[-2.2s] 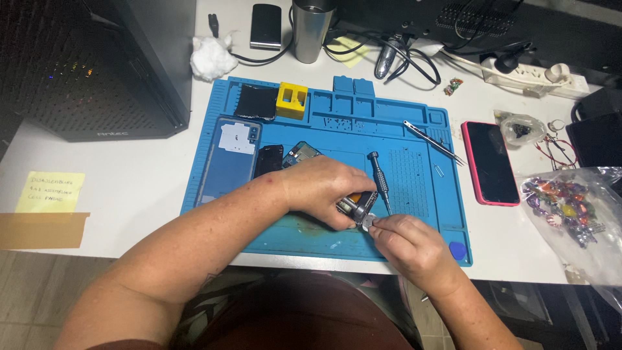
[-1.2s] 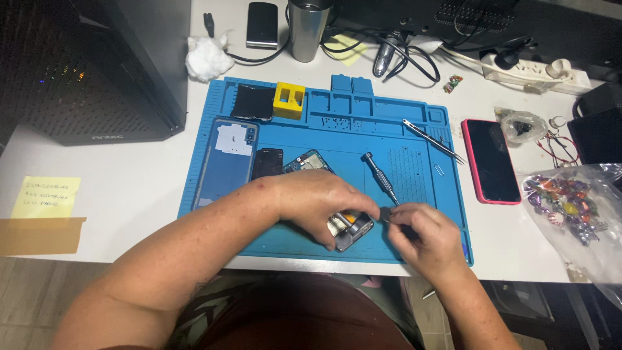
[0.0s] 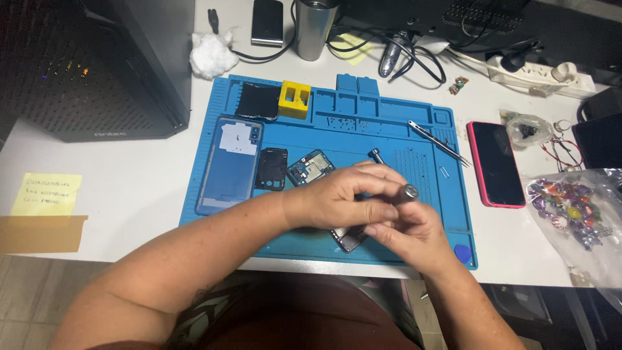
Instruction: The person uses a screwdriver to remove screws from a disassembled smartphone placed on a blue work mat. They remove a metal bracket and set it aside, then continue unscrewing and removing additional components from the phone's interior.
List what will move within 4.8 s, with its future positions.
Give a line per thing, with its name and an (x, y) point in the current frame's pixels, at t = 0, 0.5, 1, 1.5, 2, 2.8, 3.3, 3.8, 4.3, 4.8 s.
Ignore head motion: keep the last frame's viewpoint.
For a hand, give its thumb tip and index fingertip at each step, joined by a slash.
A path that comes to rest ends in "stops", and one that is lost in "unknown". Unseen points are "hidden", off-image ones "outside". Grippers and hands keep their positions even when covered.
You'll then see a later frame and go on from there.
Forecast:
dark screwdriver with round silver cap: (398, 198) (390, 207) (389, 208) (388, 213) (383, 210) (376, 207) (381, 209) (380, 206) (379, 209) (381, 211)
left hand: (396, 215)/(412, 200) (385, 209)/(391, 212) (386, 211)/(392, 213) (384, 221)/(388, 222) (377, 225)/(385, 221) (381, 236)/(370, 214) (380, 235)/(378, 216) (382, 229)/(375, 210) (380, 232)/(375, 214) (379, 231)/(377, 218)
right hand: (369, 229)/(371, 216) (354, 228)/(359, 225) (352, 229)/(358, 225) (357, 233)/(364, 224) (361, 228)/(369, 229) (359, 230)/(369, 219) (360, 230)/(367, 222) (362, 227)/(371, 215) stops

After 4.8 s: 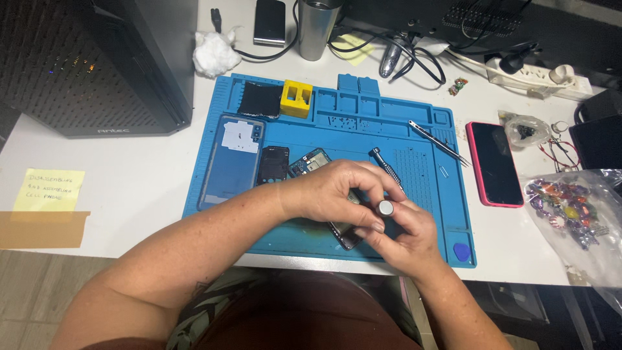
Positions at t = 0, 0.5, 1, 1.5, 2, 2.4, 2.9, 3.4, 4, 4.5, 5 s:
dark screwdriver with round silver cap: (383, 209) (388, 206) (363, 94) (329, 68) (322, 74) (399, 207) (390, 214) (390, 215) (389, 218) (384, 219) (391, 219)
left hand: (381, 228)/(379, 215) (379, 209)/(390, 191) (293, 118)/(294, 81) (288, 109)/(291, 97) (289, 110)/(292, 98) (343, 166)/(354, 160) (347, 211)/(358, 212) (348, 210)/(358, 213) (353, 204)/(363, 209) (377, 219)/(389, 216) (386, 231)/(388, 221)
right hand: (361, 227)/(373, 218) (369, 223)/(376, 208) (347, 103)/(352, 88) (318, 73)/(317, 66) (317, 83)/(320, 74) (390, 212)/(392, 195) (374, 224)/(387, 207) (372, 225)/(384, 209) (366, 226)/(376, 210) (367, 230)/(374, 227) (360, 234)/(374, 219)

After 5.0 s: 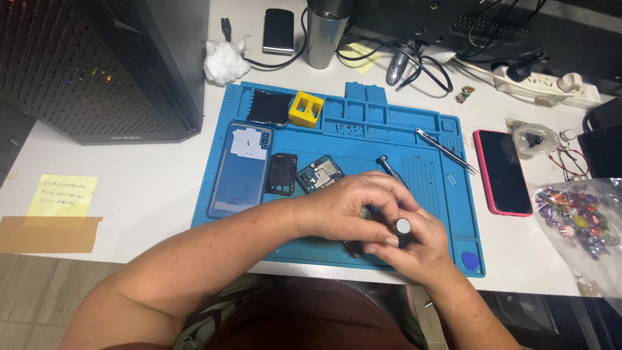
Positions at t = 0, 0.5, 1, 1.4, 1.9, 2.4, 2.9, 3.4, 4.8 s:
opened smartphone body: (337, 206) (337, 206) (337, 206) (337, 206) (337, 206) (344, 207) (346, 200) (359, 205) (359, 205)
dark screwdriver with round silver cap: (400, 227) (399, 223) (399, 222) (393, 217) (413, 209) (421, 209) (422, 214) (419, 217) (416, 203)
right hand: (368, 242)/(383, 227) (370, 238)/(373, 218) (372, 237)/(384, 233) (369, 237)/(383, 235) (391, 222)/(393, 213) (404, 217)/(409, 202) (403, 221)/(408, 207) (396, 226)/(399, 212) (393, 226)/(406, 224)

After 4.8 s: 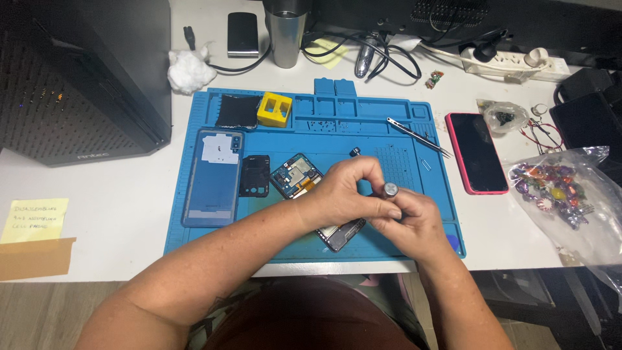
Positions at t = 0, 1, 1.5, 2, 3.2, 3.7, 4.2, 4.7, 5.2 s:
dark screwdriver with round silver cap: (387, 192) (391, 196) (395, 198) (395, 201) (422, 197) (433, 192) (425, 195) (424, 194) (408, 205)
left hand: (395, 212)/(386, 194) (392, 211)/(392, 194) (393, 210)/(401, 196) (372, 194)/(384, 185) (360, 215)/(362, 220) (358, 174)/(361, 182) (349, 121)/(342, 128) (352, 124)/(346, 128) (338, 198)/(350, 170)
right hand: (369, 218)/(381, 214) (370, 217)/(380, 206) (369, 212)/(369, 207) (371, 212)/(383, 204) (394, 200)/(401, 195) (401, 194)/(409, 189) (396, 193)/(407, 189) (395, 193)/(405, 186) (384, 215)/(390, 197)

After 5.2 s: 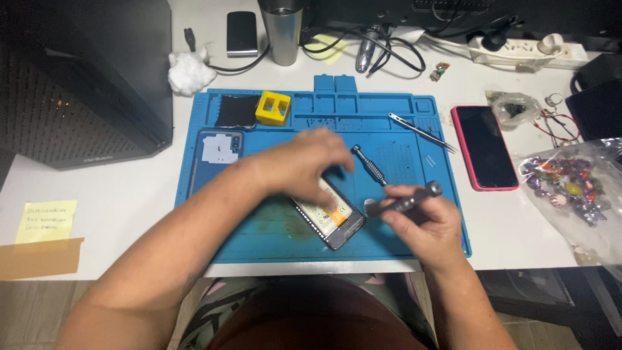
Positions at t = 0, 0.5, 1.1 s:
opened smartphone body: (321, 206) (321, 192) (319, 193)
dark screwdriver with round silver cap: (408, 201) (383, 216) (381, 211)
left hand: (336, 195)/(349, 166) (330, 225)/(348, 185) (327, 223)/(344, 184)
right hand: (383, 212)/(389, 194) (360, 232)/(364, 209) (359, 221)/(363, 203)

